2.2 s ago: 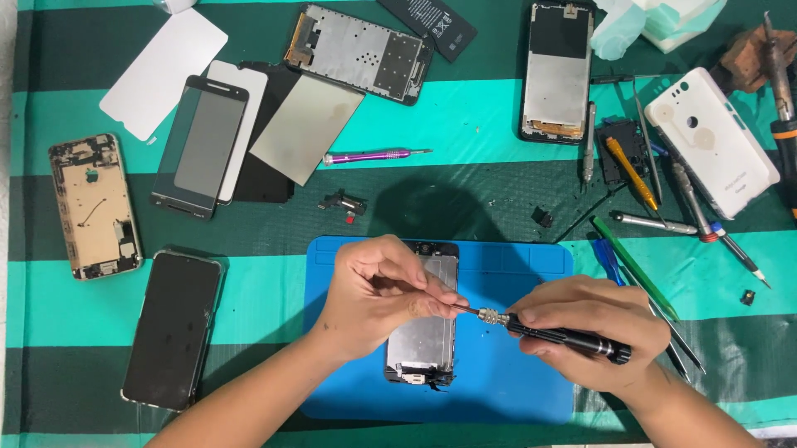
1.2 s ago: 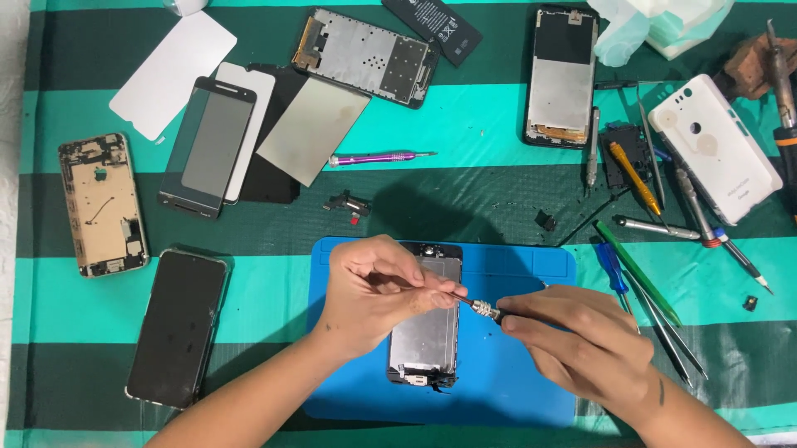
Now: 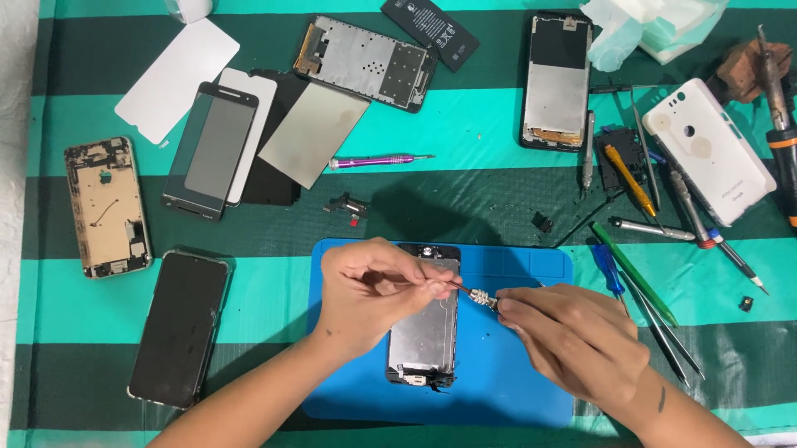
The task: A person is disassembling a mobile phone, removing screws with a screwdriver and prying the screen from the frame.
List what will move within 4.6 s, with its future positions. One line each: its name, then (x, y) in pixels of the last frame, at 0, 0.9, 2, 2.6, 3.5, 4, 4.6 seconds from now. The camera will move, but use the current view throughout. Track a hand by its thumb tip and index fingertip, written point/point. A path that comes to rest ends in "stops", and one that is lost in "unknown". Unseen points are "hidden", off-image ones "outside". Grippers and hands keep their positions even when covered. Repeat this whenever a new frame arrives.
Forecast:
black precision screwdriver with silver chuck: (506, 310) (508, 308) (513, 309) (509, 304) (548, 279) (557, 281) (550, 300)
phone display assembly with gray metal backplate: (423, 321) (423, 321) (423, 321) (423, 321) (423, 321) (456, 306) (422, 274)
left hand: (438, 291)/(425, 281) (440, 292)/(431, 272) (439, 289)/(432, 279) (440, 288)/(429, 274) (438, 278)/(379, 234) (464, 351)/(462, 244) (440, 275)/(444, 227)
right hand: (505, 323)/(501, 306) (505, 324)/(507, 303) (512, 326)/(510, 288) (504, 318)/(508, 292) (545, 289)/(554, 269) (550, 291)/(558, 269) (544, 315)/(552, 298)

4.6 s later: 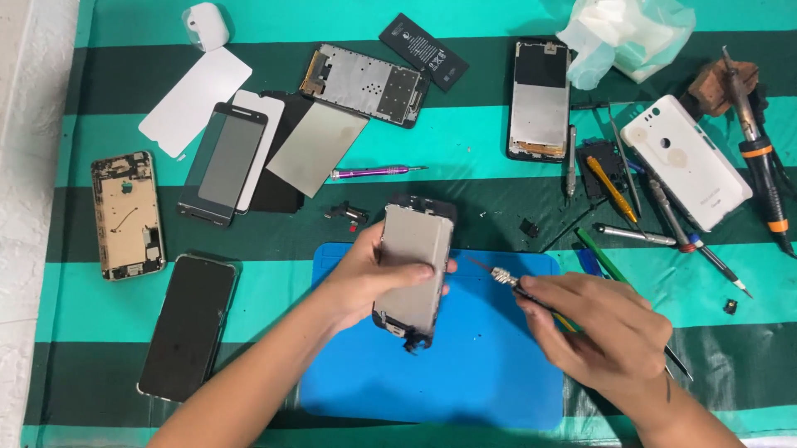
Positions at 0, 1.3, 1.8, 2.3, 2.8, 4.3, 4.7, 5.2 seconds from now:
black precision screwdriver with silver chuck: (528, 292) (486, 316) (484, 319) (481, 323) (480, 326) (486, 320) (494, 318) (494, 312)
phone display assembly with gray metal backplate: (412, 270) (397, 280) (391, 283) (390, 284) (389, 284) (391, 276) stops
left hand: (430, 274)/(436, 231) (416, 288)/(417, 232) (416, 293)/(417, 271) (413, 297)/(412, 276) (415, 296)/(413, 290) (422, 291)/(419, 273) (423, 285)/(418, 266) (425, 283)/(416, 270)
right hand: (523, 306)/(529, 290) (488, 330)/(486, 314) (486, 336)/(485, 319) (485, 343)/(484, 327) (483, 347)/(482, 329) (487, 338)/(485, 312) (480, 331)/(487, 306) (475, 326)/(490, 300)

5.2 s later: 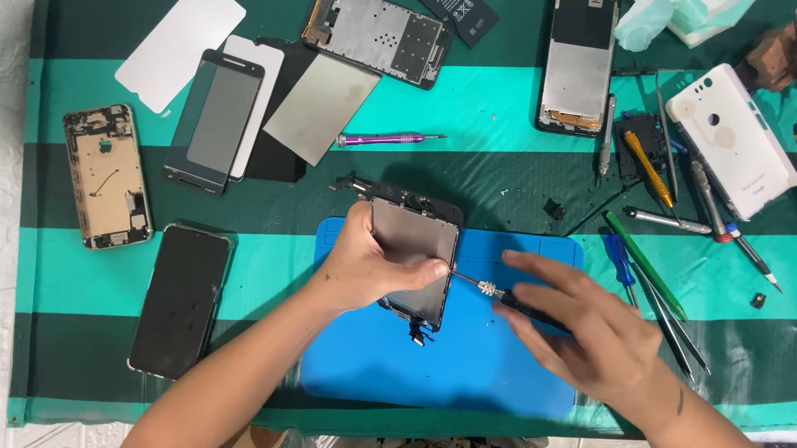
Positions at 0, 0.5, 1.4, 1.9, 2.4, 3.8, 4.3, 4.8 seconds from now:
black precision screwdriver with silver chuck: (523, 306) (524, 305) (525, 290) (526, 289) (528, 285) (530, 289) (527, 290) (585, 297)
phone display assembly with gray metal backplate: (415, 258) (415, 254) (418, 250) (418, 250) (419, 249) (417, 255) (419, 264) (425, 281)
left hand: (443, 268)/(433, 253) (445, 264)/(434, 253) (446, 257)/(446, 239) (447, 257)/(447, 239) (448, 256)/(446, 233) (444, 256)/(443, 224) (438, 268)/(437, 222) (447, 274)/(456, 232)
right hand: (500, 319)/(521, 293) (506, 319)/(514, 294) (495, 304)/(514, 270) (505, 298)/(515, 280) (504, 295)/(515, 275) (511, 298)/(520, 276) (509, 301)/(517, 277) (570, 302)/(566, 281)

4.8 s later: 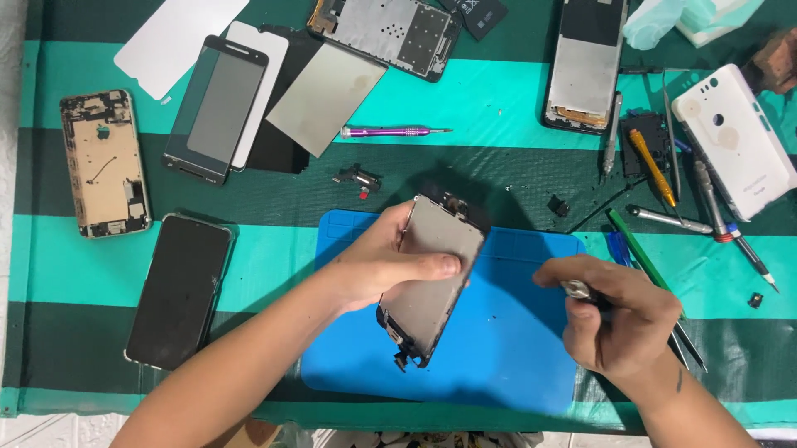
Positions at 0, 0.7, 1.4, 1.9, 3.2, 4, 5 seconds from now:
black precision screwdriver with silver chuck: (590, 295) (590, 262) (606, 245) (608, 248) hidden (552, 296) (550, 295)
phone display assembly with gray metal backplate: (430, 276) (486, 272) (501, 255) (506, 258) (500, 357) (394, 208) (440, 222)
left hand: (452, 270)/(461, 228) (459, 258)/(476, 242) (464, 261)/(486, 229) (465, 262)/(485, 232) (513, 369)/(525, 319) (407, 223)/(400, 216) (450, 229)/(447, 231)
right hand: (576, 299)/(571, 279) (542, 267)/(553, 267) (558, 252)/(572, 222) (579, 257)/(572, 244) (528, 419)/(508, 407) (548, 301)/(573, 300) (627, 166)/(681, 123)

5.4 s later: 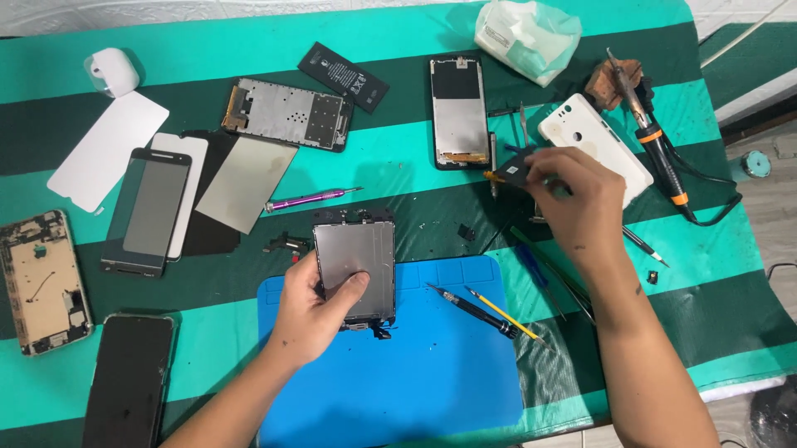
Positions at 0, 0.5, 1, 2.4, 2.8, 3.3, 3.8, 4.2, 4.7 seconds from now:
phone display assembly with gray metal backplate: (356, 269) (351, 266) (363, 281) (459, 238) (539, 172) (525, 161) (521, 191) stops
phone screen with black and silver back and orange flex cable: (460, 109) (460, 109) (460, 109) (460, 109) (460, 109) (460, 109) (431, 108) (411, 154) (380, 273)
black plastic phone inner cover: (526, 169) (501, 239) (488, 271) (546, 163) (546, 163) hidden hidden hidden hidden
small golden-orange screwdriver: (496, 177) (514, 228) (497, 234) stops
left hand: (365, 274)/(366, 272) (361, 270)/(363, 254) (367, 293)/(373, 266) (385, 290)/(373, 218) (376, 277)/(388, 264) (339, 249)/(325, 290) (350, 262)/(326, 305) (333, 252)/(335, 268) (386, 323)/(357, 227)
right hand: (526, 174)/(526, 178) (518, 254)/(518, 282) (510, 263)/(510, 294) (490, 222)/(472, 196) (567, 170)/(563, 143) (517, 180)/(518, 156) (422, 158)/(450, 85) (428, 216)/(432, 106) (406, 338)/(385, 246)

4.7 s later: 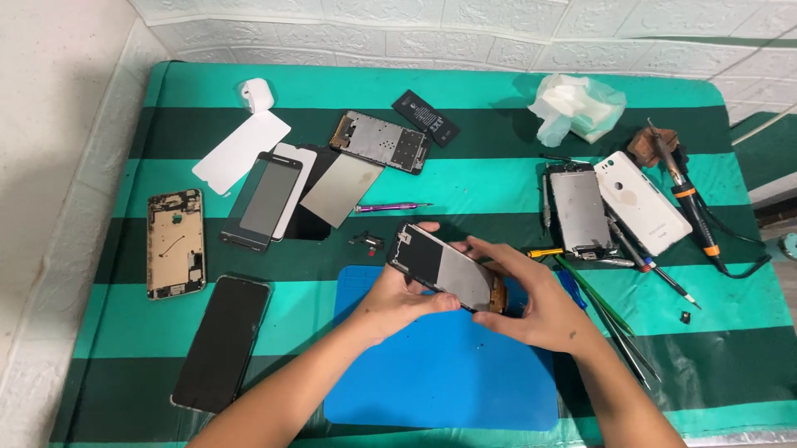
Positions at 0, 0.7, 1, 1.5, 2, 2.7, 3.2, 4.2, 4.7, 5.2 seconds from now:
phone screen with black and silver back and orange flex cable: (447, 270) (448, 274) (439, 273) (460, 247) (451, 268) (434, 271) (425, 274) (424, 280) stops
left hand: (456, 304)/(437, 228) (463, 332)/(441, 234) (448, 329)/(427, 234) (421, 258)/(423, 247) (416, 250)/(425, 222) (404, 240)/(432, 215) (398, 234)/(432, 215) (401, 237)/(442, 227) (399, 239)/(442, 231) (402, 244)/(447, 246)
right hand: (474, 316)/(466, 239) (479, 327)/(520, 232) (485, 310)/(497, 254) (497, 280)/(492, 262) (487, 301)/(478, 279) (487, 303)/(509, 254) (486, 317)/(484, 321) (478, 334)/(471, 307) (478, 340)/(470, 314) (477, 339)/(468, 318)

